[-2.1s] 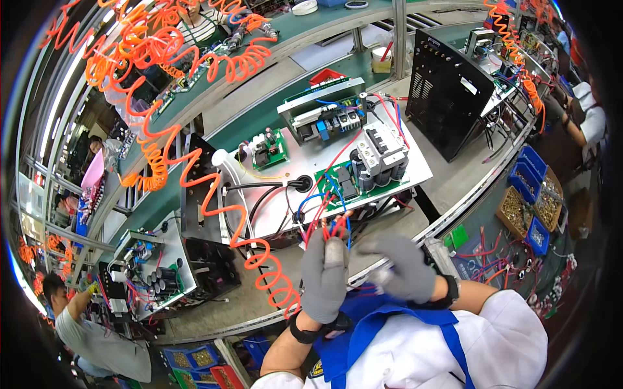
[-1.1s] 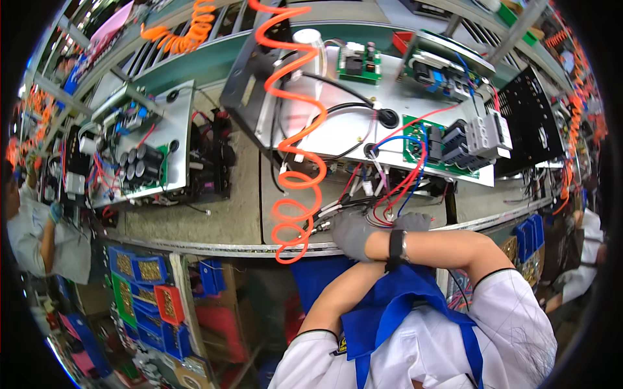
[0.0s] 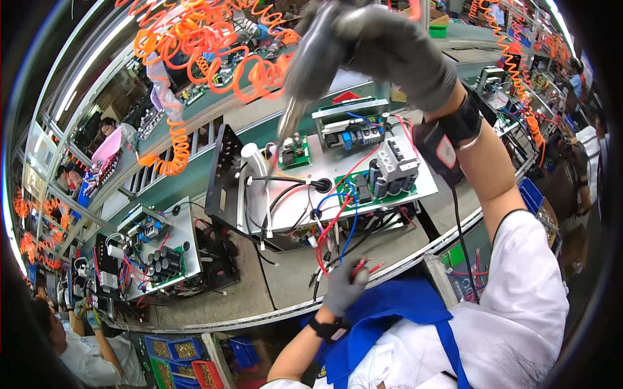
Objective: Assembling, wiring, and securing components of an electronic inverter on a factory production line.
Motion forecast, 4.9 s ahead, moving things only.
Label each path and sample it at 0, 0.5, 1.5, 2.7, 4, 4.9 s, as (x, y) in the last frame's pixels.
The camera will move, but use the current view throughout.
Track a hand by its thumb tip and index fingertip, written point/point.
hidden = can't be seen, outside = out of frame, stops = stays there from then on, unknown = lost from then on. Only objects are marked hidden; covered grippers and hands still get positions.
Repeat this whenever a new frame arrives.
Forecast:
grey pneumatic screwdriver with orange coiled hose: (311, 63) (438, 46) (422, 64) (424, 76) (420, 76) (429, 70)
white-grey circuit breaker: (396, 160) (396, 160) (402, 154) (415, 146) (405, 156) (407, 152)
bunch of red and blue wires: (333, 248) (340, 211) (343, 224) stops
left hand: (362, 269)/(362, 260) (389, 205)/(364, 171) (399, 183)/(372, 168) (383, 190)/(383, 190) (400, 188)/(375, 166) (409, 182)/(380, 165)
right hand: (346, 28)/(329, 36) (438, 23)/(437, 32) (402, 70)/(389, 53) (402, 98)/(396, 92) (396, 100)/(394, 90) (409, 85)/(400, 63)

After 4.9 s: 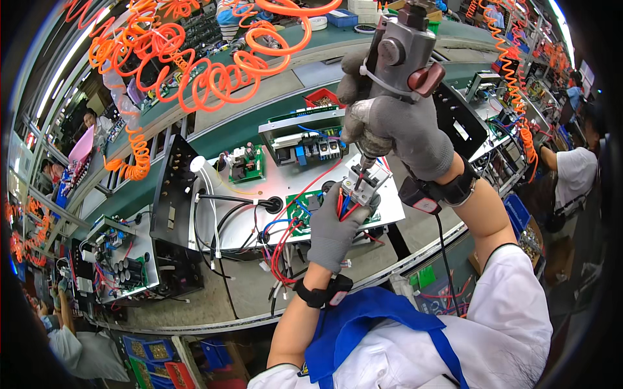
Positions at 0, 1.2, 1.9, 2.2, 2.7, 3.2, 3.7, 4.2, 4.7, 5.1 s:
grey pneumatic screwdriver with orange coiled hose: (394, 83) (389, 94) (390, 96) (391, 78) (388, 93) (386, 92) (381, 92) (377, 78) (395, 77) (397, 78)
bunch of red and blue wires: (287, 248) (288, 260) (286, 259) (278, 260) (278, 255) (275, 251) (286, 250) stops
left hand: (370, 209)/(339, 185) (344, 206)/(343, 209) (343, 205)/(342, 207) (340, 207)/(335, 198) (338, 210)/(335, 206) (342, 204)/(335, 205) (348, 198)/(352, 205) (349, 197)/(350, 203) (355, 199)/(356, 206) (353, 197)/(356, 206)
right hand: (359, 107)/(352, 72) (354, 120)/(347, 82) (352, 121)/(349, 84) (354, 114)/(356, 110) (357, 107)/(352, 102) (352, 108)/(349, 106) (344, 114)/(346, 116) (344, 110)/(341, 108) (359, 101)/(353, 69) (361, 105)/(355, 70)

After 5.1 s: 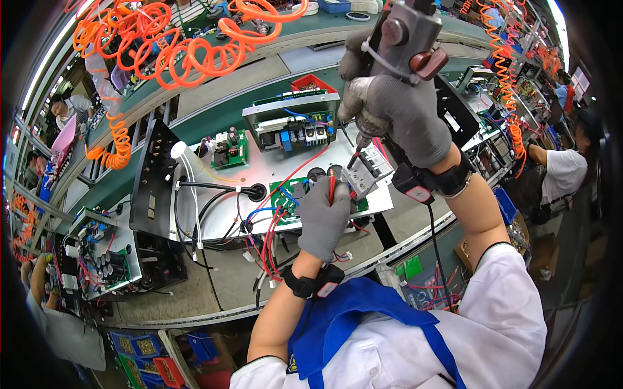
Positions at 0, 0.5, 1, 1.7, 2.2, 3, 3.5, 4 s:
grey pneumatic screwdriver with orange coiled hose: (397, 60) (362, 63) (340, 72) (332, 68) (336, 68) (328, 61) (325, 59) (317, 56)
white-grey circuit breaker: (367, 170) (353, 176) (347, 190) (339, 178) (339, 178) (339, 178) (340, 173) (340, 173)
bunch of red and blue wires: (271, 243) (273, 245) (268, 251) (264, 251) (300, 245) (309, 232) (271, 237) (270, 236)
left hand: (341, 185)/(343, 194) (319, 186)/(315, 183) (355, 208)/(319, 184) (320, 193)/(300, 179) (296, 203)/(298, 190) (315, 191)/(313, 184) (347, 204)/(319, 171) (349, 201)/(323, 175)
right hand: (358, 86)/(352, 50) (310, 85)/(314, 77) (300, 96)/(300, 87) (295, 94)/(292, 77) (306, 90)/(305, 86) (305, 91)/(307, 90) (293, 86)/(293, 85) (286, 89)/(287, 87)

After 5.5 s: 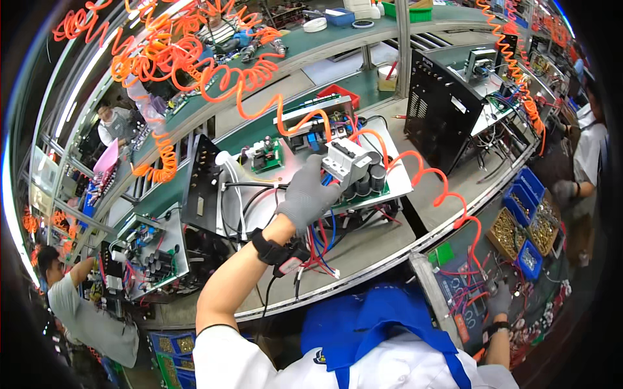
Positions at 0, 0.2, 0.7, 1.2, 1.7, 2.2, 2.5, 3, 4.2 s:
grey pneumatic screwdriver with orange coiled hose: (490, 288) (485, 295) (480, 304) stops
white-grey circuit breaker: (346, 162) (334, 162) (160, 159) (156, 154) (169, 122) (171, 171) (161, 163) (288, 143) hidden
bunch of red and blue wires: (319, 238) (301, 237) (228, 220) (221, 187) (236, 182) (253, 199) (252, 184) (268, 177) hidden
inverter chassis with circuit boards and black panel: (290, 185) (290, 185) (290, 185) (290, 185) (299, 182) stops
left hand: (338, 183)/(327, 162) (316, 186)/(311, 160) (189, 172)/(204, 171) (192, 169)/(192, 157) (195, 142)/(204, 143) (198, 178)/(198, 169) (208, 167)/(202, 135) (278, 149)/(282, 126) (213, 324)/(211, 317)
right hand: (491, 294)/(500, 280) (485, 310)/(499, 290) (495, 269)/(508, 253) (359, 228)/(369, 228) (364, 188)/(376, 187) (372, 125)/(378, 127) (350, 203)/(350, 200) (331, 138)/(309, 123) (253, 224)/(253, 205)

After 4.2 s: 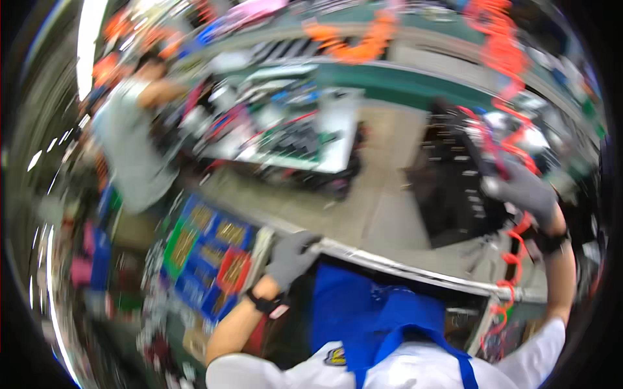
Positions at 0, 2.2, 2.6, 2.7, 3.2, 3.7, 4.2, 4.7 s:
white-grey circuit breaker: hidden hidden hidden hidden hidden (478, 196) (493, 196) (493, 196)
small handful of screws: hidden (163, 270) (207, 217) (243, 196) (534, 153) (497, 168) stops
left hand: (316, 246)/(316, 235) (158, 271)/(161, 266) (207, 210)/(214, 206) (239, 190)/(252, 188) (534, 147)/(537, 155) (504, 171)/(499, 177) (510, 171)/(498, 172) (501, 176)/(492, 181)

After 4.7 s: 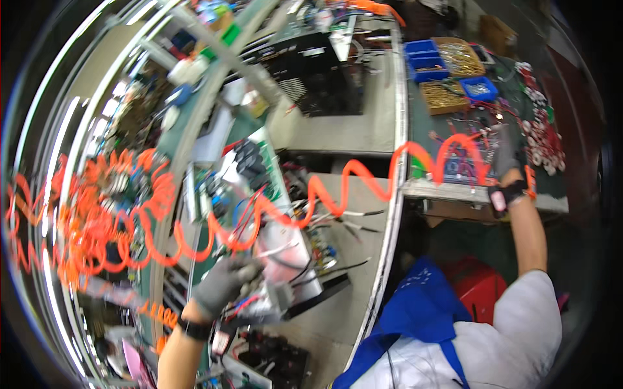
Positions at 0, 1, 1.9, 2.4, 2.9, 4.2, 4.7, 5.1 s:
grey pneumatic screwdriver with orange coiled hose: (494, 148) (339, 319) (354, 334) (355, 381) (338, 382) outside outside outside
white-grey circuit breaker: (265, 303) (265, 303) (258, 293) (272, 297) (273, 297) (266, 290) hidden hidden
small handful of screws: (247, 277) (254, 264) hidden hidden hidden hidden (239, 332) (241, 326)
left hand: (255, 271)/(263, 274) (251, 250)/(262, 257) (268, 258)/(266, 270) (289, 298)/(275, 261) (289, 294)/(281, 260) (212, 282)/(227, 263) (223, 336)/(247, 315) (221, 331)/(246, 308)
right hand: (498, 123)/(495, 135) (340, 360)/(343, 330) (349, 375)/(355, 341) outside/(356, 384) outside/(334, 382) outside outside outside

